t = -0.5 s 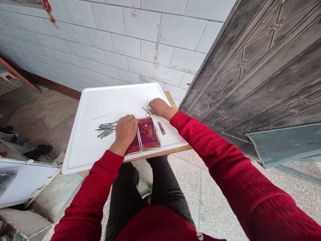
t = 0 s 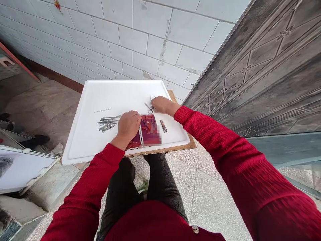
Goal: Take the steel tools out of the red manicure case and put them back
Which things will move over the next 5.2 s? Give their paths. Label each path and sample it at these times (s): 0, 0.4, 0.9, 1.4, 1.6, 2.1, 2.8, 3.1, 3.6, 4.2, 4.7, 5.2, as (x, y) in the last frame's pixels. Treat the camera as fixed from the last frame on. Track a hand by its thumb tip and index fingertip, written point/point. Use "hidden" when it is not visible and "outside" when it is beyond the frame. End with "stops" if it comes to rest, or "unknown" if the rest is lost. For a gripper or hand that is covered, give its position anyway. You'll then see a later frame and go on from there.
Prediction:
thin steel manicure pick: (153, 108) (153, 110) hidden hidden hidden (147, 117) (146, 116) (146, 116) hidden hidden hidden hidden
right hand: (156, 109)/(156, 107) (156, 112)/(155, 109) (155, 117)/(154, 116) (150, 118)/(149, 116) (151, 117)/(149, 118) (147, 118)/(151, 115) (148, 117)/(151, 117) (147, 115)/(149, 114) (152, 103)/(156, 107) (153, 104)/(154, 107) (152, 101)/(152, 102) (153, 102)/(154, 101)

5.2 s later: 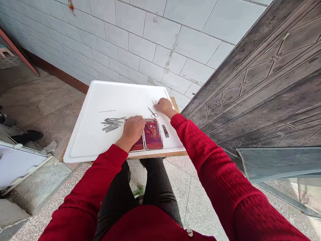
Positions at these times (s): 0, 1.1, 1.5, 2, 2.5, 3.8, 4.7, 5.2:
steel tweezers: (154, 103) (157, 116) (159, 122) (158, 125) stops
right hand: (156, 107)/(157, 106) (155, 117)/(158, 118) (158, 123)/(160, 124) (159, 130)/(161, 128) (154, 121)/(154, 119) (161, 115)/(161, 117) (162, 121)/(165, 125) (167, 131)/(169, 134)

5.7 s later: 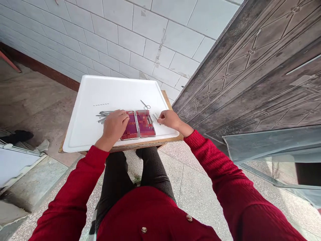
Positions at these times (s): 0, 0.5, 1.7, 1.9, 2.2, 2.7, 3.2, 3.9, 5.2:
small steel scissors: (145, 105) (145, 105) (144, 105) (144, 105) (144, 105) (144, 103) (152, 124) (150, 127) (144, 125)
large steel nail clipper: (156, 118) (144, 127) (141, 124) (141, 124) (141, 124) (141, 124) (141, 124) (141, 124) hidden
left hand: (128, 117)/(129, 120) (120, 134)/(123, 133) (120, 134)/(123, 134) (120, 134)/(123, 135) (120, 134)/(123, 134) (123, 137)/(123, 136) (125, 137)/(126, 138) (133, 136)/(130, 138) (133, 135)/(132, 136)
right hand: (159, 122)/(160, 122) (147, 131)/(147, 133) (149, 108)/(150, 108) (149, 110)/(149, 110) (147, 110)/(148, 111) (145, 108)/(146, 106) (152, 128)/(154, 130) (153, 135)/(154, 135) (148, 127)/(149, 129)

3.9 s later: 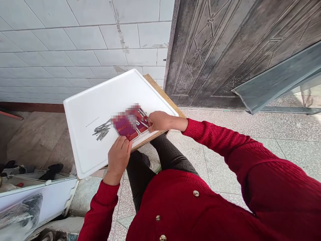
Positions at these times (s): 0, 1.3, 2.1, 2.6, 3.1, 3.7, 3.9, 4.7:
small steel scissors: (145, 125) (140, 124) (139, 125) (139, 126) (135, 123) stops
left hand: (131, 142)/(131, 144) (131, 140)/(131, 142) (95, 138)/(99, 137) (100, 130)/(103, 133) (83, 134)/(88, 133) (81, 136)/(87, 138) (82, 136)/(88, 139) (84, 137)/(90, 139)
right hand: (151, 131)/(153, 130) (144, 124)/(146, 125) (144, 124)/(145, 127) (144, 124)/(145, 127) (144, 125)/(146, 128) (113, 134)/(115, 138) (114, 138)/(116, 141) (110, 138)/(105, 137)

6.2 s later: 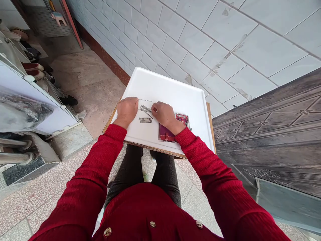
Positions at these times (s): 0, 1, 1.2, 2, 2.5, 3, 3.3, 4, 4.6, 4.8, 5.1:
slim steel manicure tool: (146, 108) (146, 108) (146, 108) (143, 107) (146, 108) (162, 113) (172, 112) (167, 113) stops
left hand: (136, 102)/(137, 107) (135, 102)/(136, 108) (135, 102)/(136, 108) (136, 102)/(136, 108) (136, 101)/(137, 107) (136, 102)/(136, 108) (137, 102)/(137, 108) (161, 145)/(165, 140) stops
right hand: (154, 110)/(152, 112) (150, 113)/(149, 115) (149, 115)/(148, 116) (148, 108)/(148, 111) (149, 109)/(149, 110) (162, 114)/(162, 111) (166, 111)/(168, 114) (163, 112)/(164, 106) (164, 111)/(162, 106) (164, 112)/(161, 107) (165, 111)/(161, 110)

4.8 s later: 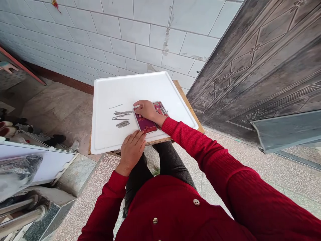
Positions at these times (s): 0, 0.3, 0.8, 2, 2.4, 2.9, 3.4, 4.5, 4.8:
slim steel manicure tool: (135, 111) (136, 113) (136, 117) hidden hidden (137, 121) stops
slim steel cuticle pusher: (121, 116) (121, 116) (121, 116) (117, 116) (117, 112) (136, 111) (138, 111) (138, 109) (137, 108)
right hand: (136, 111)/(132, 107) (137, 109)/(133, 111) (140, 111)/(134, 112) (122, 119)/(121, 118) (123, 115)/(121, 116) (135, 116)/(131, 107) (137, 112)/(135, 110) (134, 112)/(133, 104) (134, 111)/(134, 102)

